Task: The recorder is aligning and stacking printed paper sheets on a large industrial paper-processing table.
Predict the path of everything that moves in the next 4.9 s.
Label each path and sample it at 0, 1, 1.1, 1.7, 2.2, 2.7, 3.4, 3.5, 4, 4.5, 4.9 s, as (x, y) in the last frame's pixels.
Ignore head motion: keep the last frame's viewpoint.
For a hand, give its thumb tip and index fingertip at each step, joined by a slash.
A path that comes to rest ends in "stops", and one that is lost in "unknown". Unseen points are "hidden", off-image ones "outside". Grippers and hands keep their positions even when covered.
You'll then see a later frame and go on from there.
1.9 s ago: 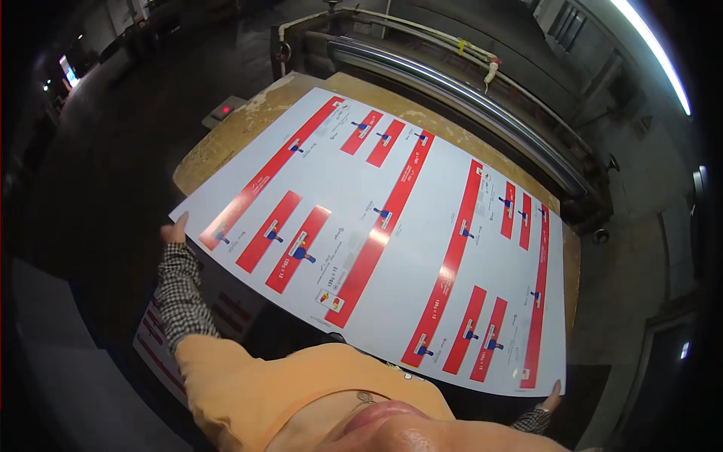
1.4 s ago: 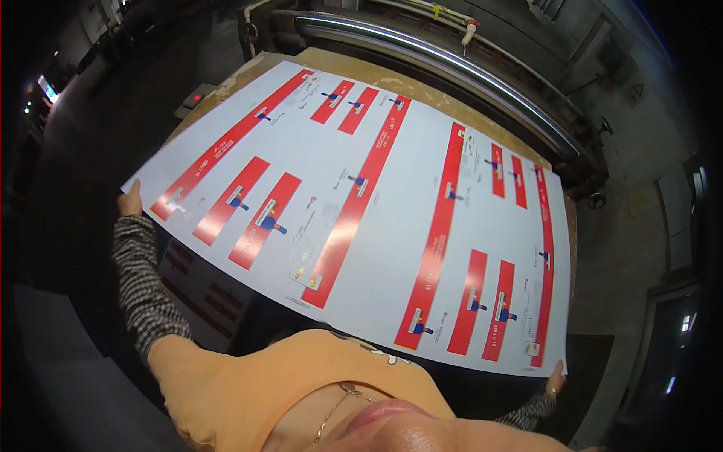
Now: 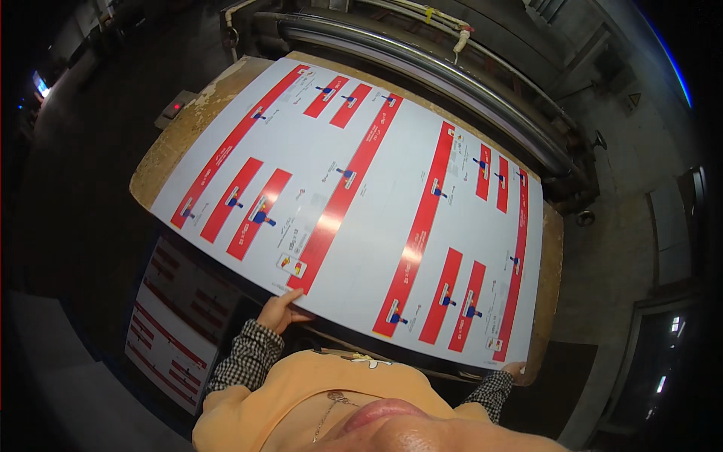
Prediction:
stack of red-and-white printed sheets: (378, 209) (384, 220) (378, 217) (378, 217) (347, 206) (323, 213) (325, 323) stops
red-and-white printed sheet: hidden hidden hidden hidden hidden (366, 173) (357, 210) (353, 217) (385, 220) (403, 179) (427, 119)
red-and-white printed sheet: hidden hidden hidden hidden hidden hidden hidden hidden hidden (354, 280) (355, 297)
left hand: (300, 289)/(307, 289) (290, 290)/(298, 286) (294, 288)/(301, 285) (300, 283)/(307, 280) (315, 282)/(324, 281) (328, 287)/(338, 278) (302, 283)/(316, 280) (298, 288)/(311, 285) (278, 347)/(288, 338) (276, 359)/(285, 347) (273, 346)/(284, 337)
right hand: (528, 361)/(513, 371) (520, 352)/(507, 361) (521, 355)/(509, 365) (525, 353)/(511, 361) (443, 294)/(457, 284) (384, 286)/(384, 260) (359, 298)/(365, 296) (352, 306)/(356, 303) (324, 324)/(336, 308) (317, 371)/(317, 359) (317, 372)/(314, 362)

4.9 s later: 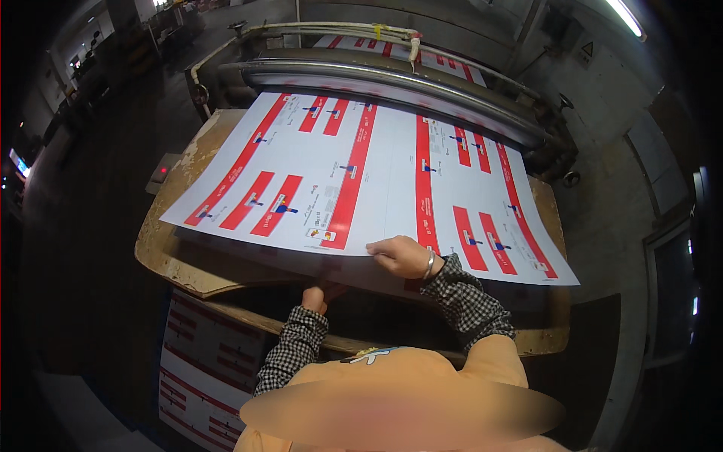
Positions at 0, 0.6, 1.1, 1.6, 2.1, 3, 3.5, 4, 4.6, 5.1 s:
red-and-white printed sheet: (390, 175) (393, 150) hidden hidden hidden hidden hidden hidden hidden hidden
red-and-white printed sheet: hidden hidden (385, 173) (383, 175) (391, 122) hidden hidden hidden hidden hidden
red-and-white printed sheet: hidden hidden hidden hidden (386, 195) (395, 150) hidden hidden hidden hidden
red-and-white printed sheet: hidden hidden hidden hidden hidden hidden (387, 173) (387, 162) (395, 110) hidden
right hand: (375, 259)/(370, 254) (364, 243)/(367, 229) (373, 259)/(366, 254) (376, 265)/(368, 257) (372, 283)/(362, 254) (357, 251)/(357, 232) (367, 261)/(363, 255) (366, 255)/(363, 246) (376, 270)/(366, 258) (370, 272)/(363, 259)

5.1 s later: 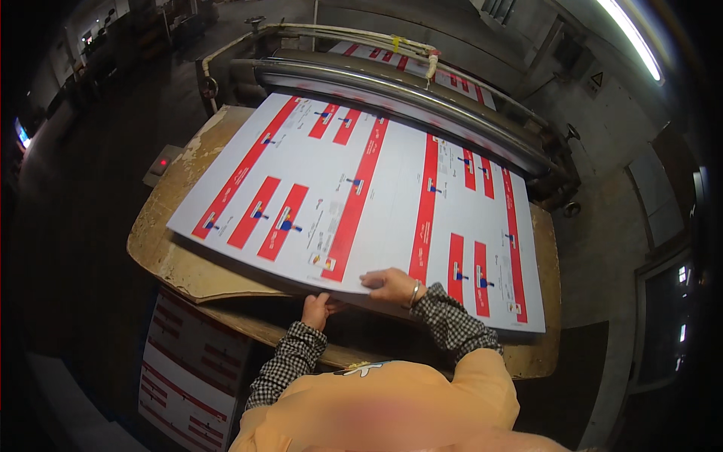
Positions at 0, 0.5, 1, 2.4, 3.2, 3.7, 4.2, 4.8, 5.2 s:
red-and-white printed sheet: (391, 194) (400, 148) hidden hidden hidden hidden hidden hidden hidden
red-and-white printed sheet: hidden hidden hidden hidden (385, 197) (400, 185) (419, 150) hidden hidden
red-and-white printed sheet: hidden hidden hidden hidden hidden hidden (400, 215) (402, 194) (412, 162)
right hand: (371, 289)/(365, 276) (366, 303)/(356, 272) (372, 296)/(363, 283) (374, 280)/(367, 269) (383, 280)/(369, 268) (362, 265)/(363, 252) (361, 290)/(356, 283) (356, 274)/(356, 267) (361, 311)/(355, 281)

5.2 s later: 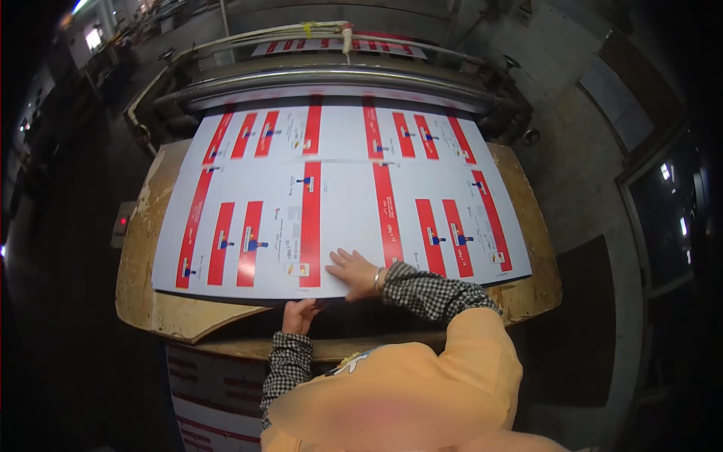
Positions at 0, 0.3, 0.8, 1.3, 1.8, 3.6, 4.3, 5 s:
red-and-white printed sheet: (348, 201) (337, 180) (339, 159) (336, 112) hidden hidden hidden hidden
right hand: (345, 296)/(329, 268) (342, 268)/(331, 258) (333, 255)/(330, 240) (347, 277)/(337, 271) (341, 277)/(332, 272) (352, 282)/(334, 260) (342, 259)/(337, 250) (348, 264)/(336, 256)

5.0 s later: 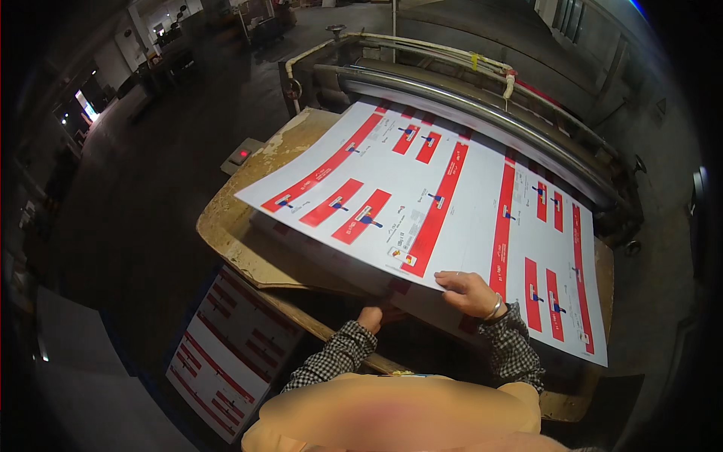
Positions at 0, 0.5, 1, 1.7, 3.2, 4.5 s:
red-and-white printed sheet: (467, 212) (468, 204) (489, 163) hidden hidden hidden
red-and-white printed sheet: hidden hidden (464, 229) (473, 199) hidden hidden
right hand: (445, 295)/(438, 282) (438, 289)/(435, 279) (432, 311)/(427, 288) (432, 289)/(432, 277) (416, 318)/(418, 286) (426, 322)/(426, 294)

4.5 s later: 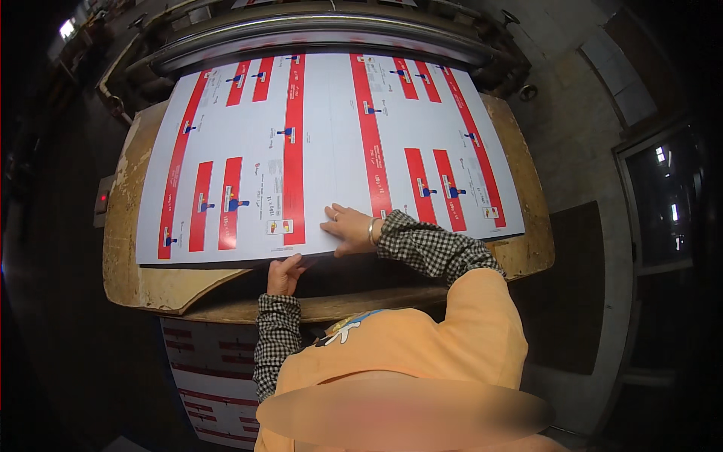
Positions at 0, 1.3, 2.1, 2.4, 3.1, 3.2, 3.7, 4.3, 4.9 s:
red-and-white printed sheet: hidden (314, 141) (314, 136) (309, 132) (308, 70) (308, 70) hidden hidden hidden
red-and-white printed sheet: hidden hidden hidden hidden (325, 146) (322, 135) (321, 134) (325, 73) hidden
right hand: (340, 252)/(325, 225) (338, 235)/(325, 225) (349, 231)/(334, 215) (345, 229)/(334, 220) (339, 248)/(319, 216) (340, 236)/(325, 214) (339, 240)/(329, 229) (335, 248)/(318, 220) (334, 242)/(325, 232)

